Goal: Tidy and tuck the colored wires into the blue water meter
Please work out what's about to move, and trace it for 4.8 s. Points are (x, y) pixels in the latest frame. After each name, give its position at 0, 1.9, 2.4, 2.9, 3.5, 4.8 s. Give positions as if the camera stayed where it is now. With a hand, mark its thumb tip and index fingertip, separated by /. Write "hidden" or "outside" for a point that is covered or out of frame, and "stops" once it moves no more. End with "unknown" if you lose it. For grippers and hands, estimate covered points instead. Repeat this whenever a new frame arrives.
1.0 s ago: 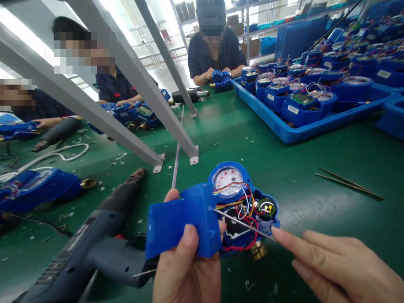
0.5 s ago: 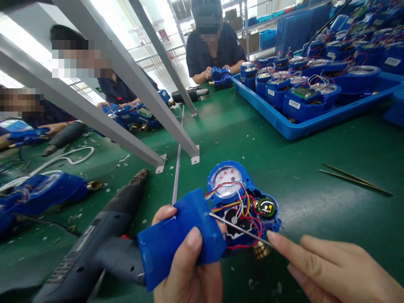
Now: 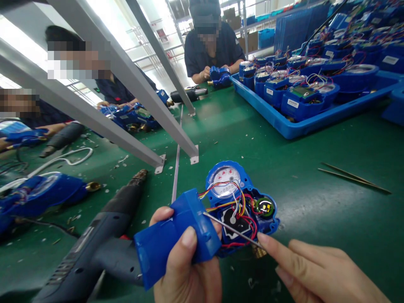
blue plastic meter cover: (177, 237) (185, 240) (185, 236) (184, 235) (191, 224) (209, 224)
thin metal screwdriver: (246, 237) hidden hidden (249, 238) (305, 172) hidden
left hand: (194, 223)/(170, 211) (209, 229)/(178, 215) (213, 221)/(181, 211) (205, 224)/(176, 212) (198, 217)/(193, 204) (217, 226)/(199, 206)

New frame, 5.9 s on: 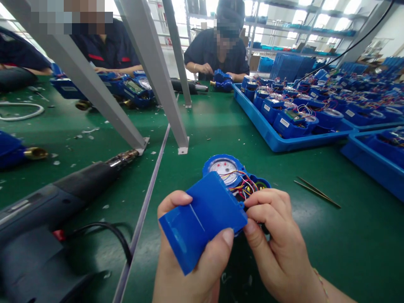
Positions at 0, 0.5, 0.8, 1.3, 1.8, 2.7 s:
blue plastic meter cover: (202, 220) (203, 217) (201, 220) (209, 226) (198, 216) (220, 236)
blue water meter with colored wires: (234, 183) (234, 183) (234, 183) (239, 187) (243, 187) (243, 227)
left hand: (231, 229)/(184, 203) (229, 227)/(185, 196) (234, 228)/(184, 202) (232, 225)/(192, 199) (211, 200)/(194, 184) (227, 238)/(212, 204)
right hand: (252, 222)/(246, 229) (252, 221)/(245, 228) (251, 222)/(244, 228) (253, 236)/(245, 204) (251, 246)/(235, 222) unknown

